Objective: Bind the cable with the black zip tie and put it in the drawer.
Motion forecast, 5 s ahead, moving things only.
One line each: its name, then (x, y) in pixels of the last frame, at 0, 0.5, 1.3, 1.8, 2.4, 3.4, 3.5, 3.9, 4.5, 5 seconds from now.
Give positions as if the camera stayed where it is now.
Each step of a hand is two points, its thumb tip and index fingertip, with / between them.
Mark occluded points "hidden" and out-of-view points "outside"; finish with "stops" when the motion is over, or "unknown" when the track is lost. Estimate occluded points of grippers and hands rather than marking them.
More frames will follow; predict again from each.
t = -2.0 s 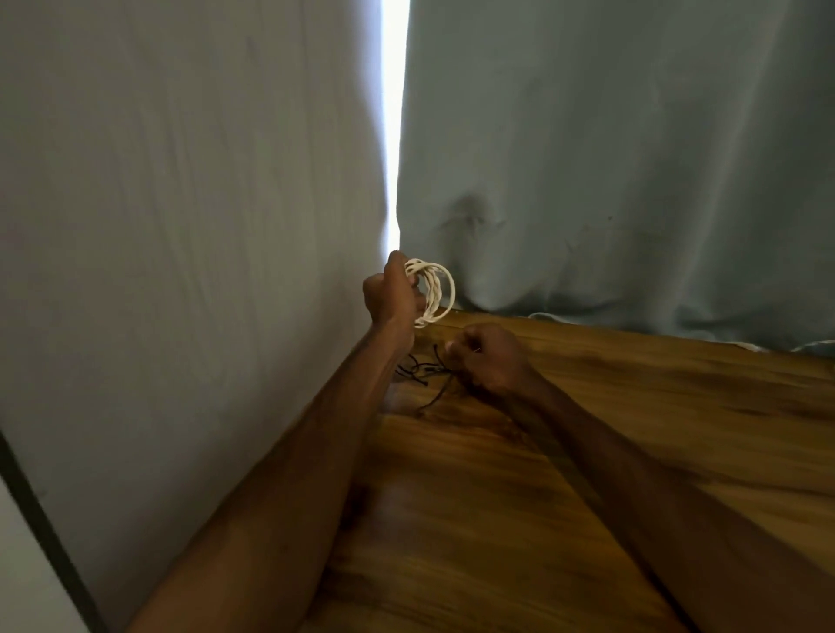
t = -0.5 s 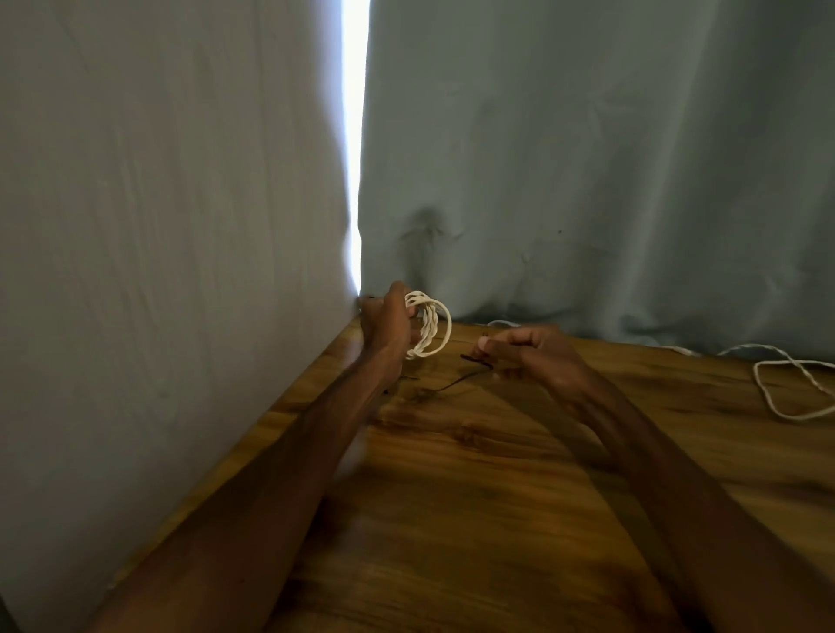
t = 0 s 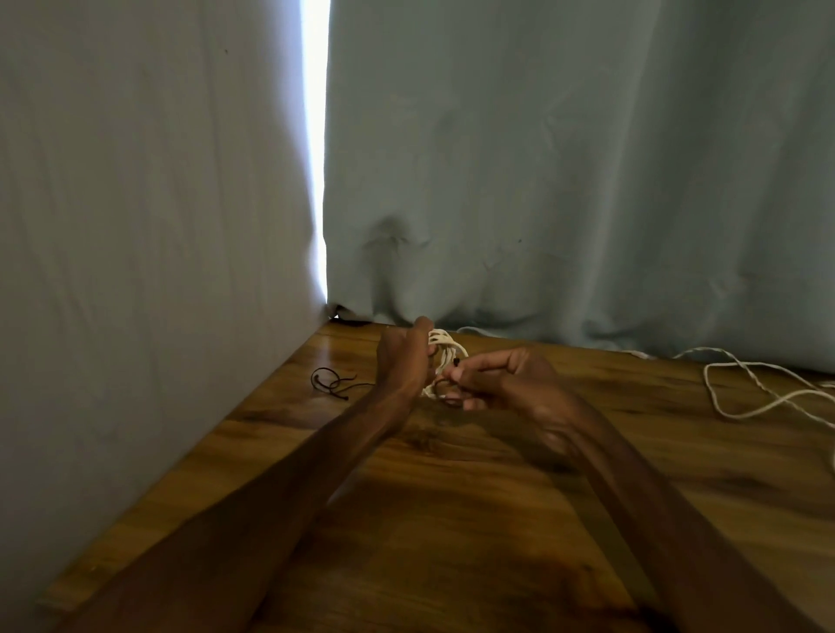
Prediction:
coiled white cable: (442, 359) (446, 354) (461, 353) (472, 357) (457, 353) (461, 358) (456, 362) (489, 382) (563, 410) (570, 415)
black zip tie: (446, 382) (464, 415) (456, 410) (465, 416) (462, 396) (465, 400) (479, 398) (534, 363) (625, 365) (608, 359)
left hand: (429, 321)/(444, 344) (420, 320)/(441, 344) (433, 322)/(443, 346) (452, 331)/(462, 340) (440, 324)/(448, 330) (461, 329)/(462, 337) (454, 325)/(457, 333) (489, 337)/(490, 348) (552, 369)/(562, 378) (561, 371)/(573, 382)
right hand: (457, 377)/(452, 374) (457, 372)/(442, 365) (464, 375)/(457, 380) (464, 379)/(461, 380) (462, 373)/(447, 375) (465, 372)/(452, 377) (479, 371)/(467, 373) (570, 345)/(552, 335) (656, 320)/(641, 330) (644, 330)/(636, 314)

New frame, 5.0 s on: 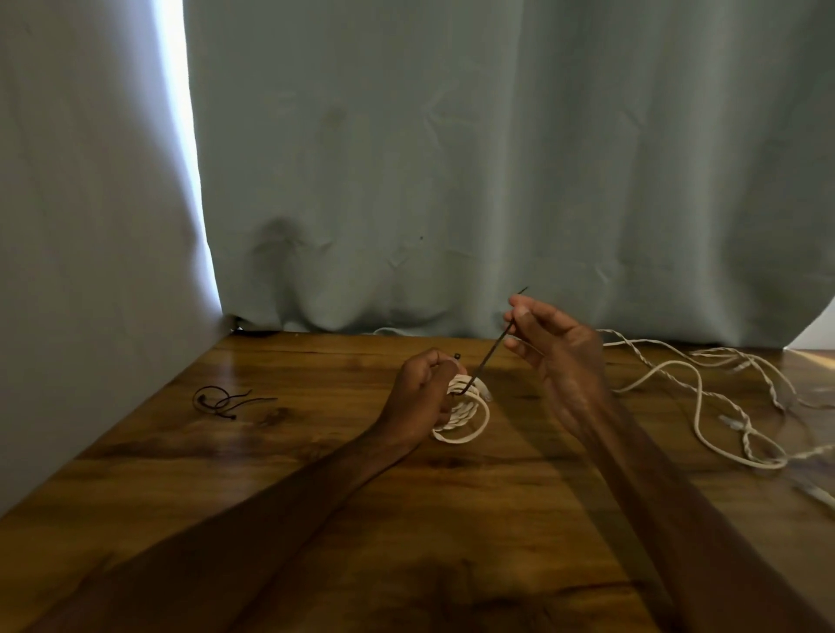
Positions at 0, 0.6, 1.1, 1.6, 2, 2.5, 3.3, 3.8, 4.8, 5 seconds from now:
coiled white cable: (462, 409) (468, 410) (460, 409) (449, 394) (445, 393) (439, 404) (433, 405) (490, 414) (461, 400) (440, 390)
black zip tie: (492, 350) (465, 346) (455, 364) (438, 356) (432, 357) (427, 349) (433, 369) (491, 371) (458, 368) (431, 358)
left hand: (452, 365)/(463, 376) (455, 359)/(470, 374) (447, 355)/(459, 374) (430, 345)/(442, 369) (422, 348)/(439, 369) (415, 349)/(430, 374) (420, 352)/(430, 370) (479, 360)/(485, 377) (450, 345)/(451, 375) (416, 341)/(426, 373)
right hand: (520, 318)/(515, 303) (482, 347)/(474, 351) (474, 382)/(458, 386) (447, 393)/(447, 357) (442, 401)/(447, 363) (427, 388)/(421, 373) (445, 362)/(443, 355) (494, 341)/(488, 340) (474, 346)/(467, 356) (454, 352)/(448, 367)

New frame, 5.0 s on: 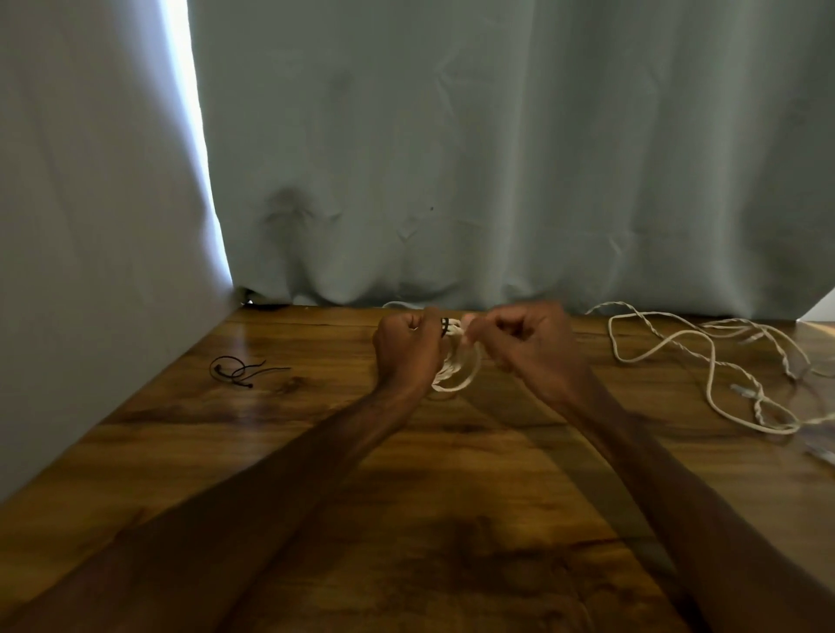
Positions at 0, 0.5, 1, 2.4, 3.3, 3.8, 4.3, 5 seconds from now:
coiled white cable: (454, 358) (462, 326) (462, 339) (462, 344) (460, 353) (466, 357) (466, 357) (460, 350)
black zip tie: (446, 325) (453, 318) (462, 325) (470, 316) (475, 333) (479, 333) (478, 335) (478, 340)
left hand: (430, 309)/(440, 341) (438, 299)/(452, 324) (445, 307)/(449, 322) (452, 304)/(456, 312) (458, 313)/(465, 323) (465, 314)/(472, 328) (463, 316)/(471, 327) (469, 321)/(472, 331)
right hand: (471, 318)/(464, 333) (467, 337)/(443, 350) (461, 339)/(453, 352) (480, 308)/(485, 303) (488, 318)/(485, 308) (489, 320)/(484, 314) (490, 323)/(483, 319) (488, 326)/(485, 323)

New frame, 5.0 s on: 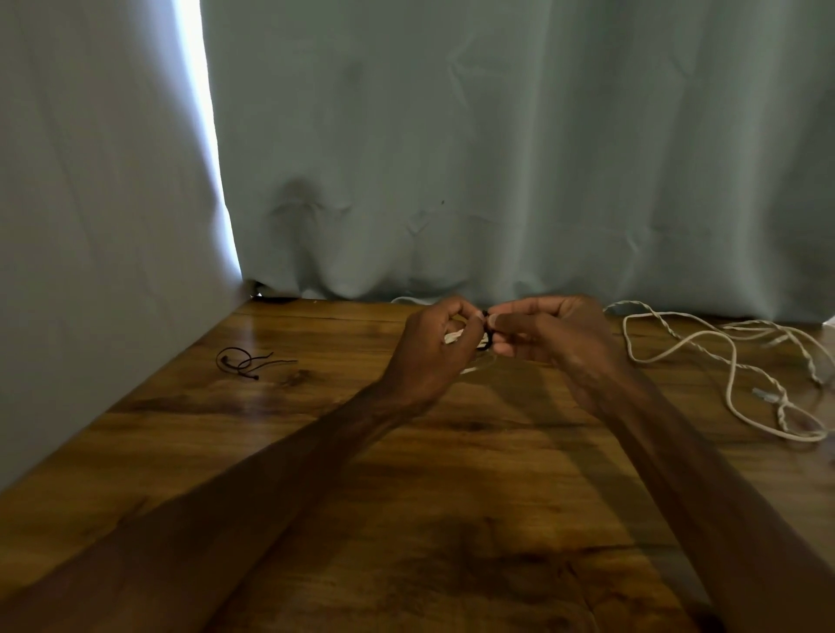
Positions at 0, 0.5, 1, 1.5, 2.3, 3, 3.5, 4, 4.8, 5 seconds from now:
coiled white cable: (468, 346) (470, 350) (478, 369) (468, 381) (499, 385) (471, 381) (481, 379) (482, 360) stops
black zip tie: (487, 335) (495, 349) (496, 355) (478, 345) (510, 347) (475, 343) (487, 336) (507, 324) (499, 329) (498, 329)
left hand: (478, 317)/(481, 326) (490, 329)/(493, 333) (491, 334)/(494, 347) (460, 319)/(475, 341) (500, 344)/(495, 351) (454, 324)/(465, 346) (475, 310)/(487, 349) (497, 336)/(493, 342) (491, 326)/(505, 345) (490, 326)/(505, 344)
right hand: (497, 322)/(495, 318) (507, 334)/(497, 325) (508, 330)/(501, 336) (495, 313)/(486, 320) (524, 308)/(512, 312) (480, 320)/(481, 319) (500, 309)/(496, 307) (525, 301)/(519, 305) (515, 315)/(504, 299) (516, 318)/(506, 307)

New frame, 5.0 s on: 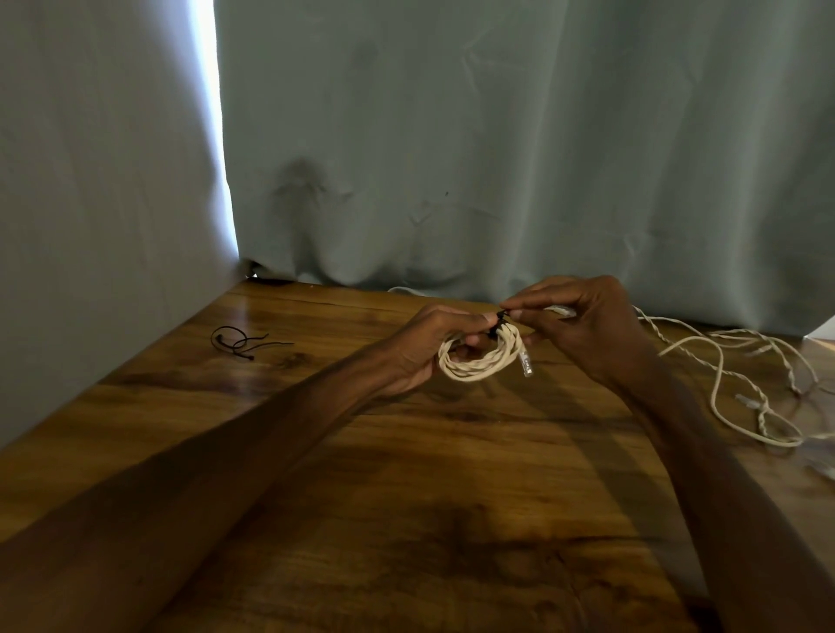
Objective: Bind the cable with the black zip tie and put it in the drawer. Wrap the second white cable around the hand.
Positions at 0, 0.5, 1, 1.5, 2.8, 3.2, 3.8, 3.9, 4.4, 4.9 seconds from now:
coiled white cable: (480, 354) (482, 361) (478, 369) (470, 391) (465, 389) (471, 360) (773, 450) outside outside outside
black zip tie: (498, 322) (503, 329) (500, 340) (490, 365) (490, 366) (486, 331) (768, 387) outside outside outside
left hand: (490, 319)/(504, 338) (499, 328)/(507, 345) (494, 338)/(495, 359) (487, 362)/(481, 380) (485, 360)/(479, 376) (479, 327)/(489, 338) (643, 368)/(652, 380) (784, 407)/(769, 420) outside outside
right hand: (517, 312)/(508, 300) (520, 323)/(513, 307) (515, 331)/(505, 320) (505, 355)/(485, 350) (500, 361)/(494, 345) (483, 352)/(477, 347) (764, 421)/(767, 412) outside outside outside

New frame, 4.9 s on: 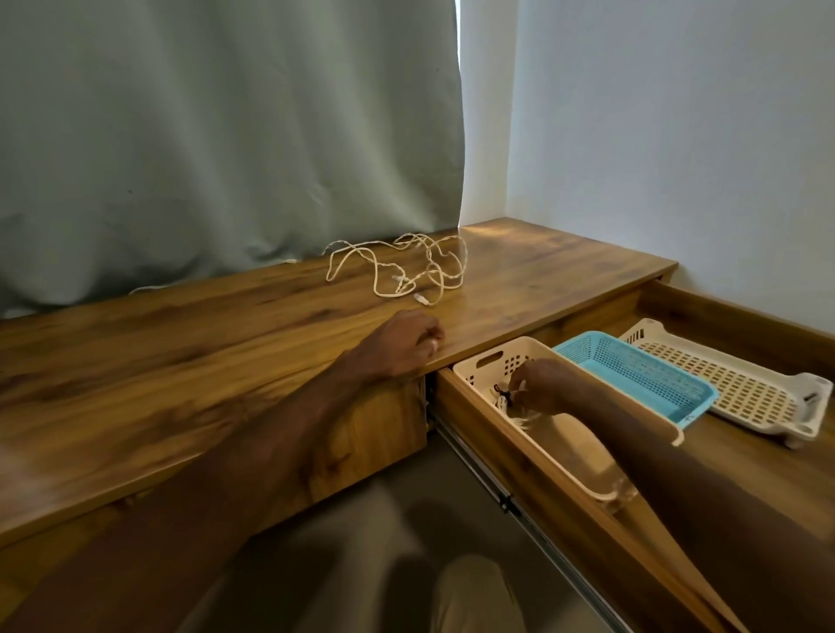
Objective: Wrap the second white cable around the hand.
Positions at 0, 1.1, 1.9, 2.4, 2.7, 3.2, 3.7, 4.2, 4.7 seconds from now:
coiled white cable: (515, 406) (500, 396) (500, 396) (500, 396) (500, 396) (500, 396) (500, 396) hidden hidden
smooth white cable: (374, 264) (374, 264) (308, 283) (282, 323) (300, 351) (267, 264) (229, 193) (250, 231) (235, 206)
twisted white cable: (432, 257) (413, 253) (392, 266) (383, 266) (366, 266) (358, 271) (370, 276) (341, 263) (341, 263)
left hand: (433, 343)/(440, 336) (290, 324)/(297, 322) (249, 280)/(270, 282) (156, 273)/(162, 268) (283, 301)/(284, 289) (201, 255)/(216, 271) (134, 275)/(133, 285) (143, 273)/(151, 287) (116, 273)/(144, 280)
right hand: (512, 399)/(512, 390) (401, 262)/(410, 272) (303, 312)/(314, 281) (358, 299)/(356, 303) (323, 293)/(321, 296) (342, 301)/(353, 314) (403, 293)/(393, 293) (283, 294)/(299, 302) (263, 256)/(264, 285)

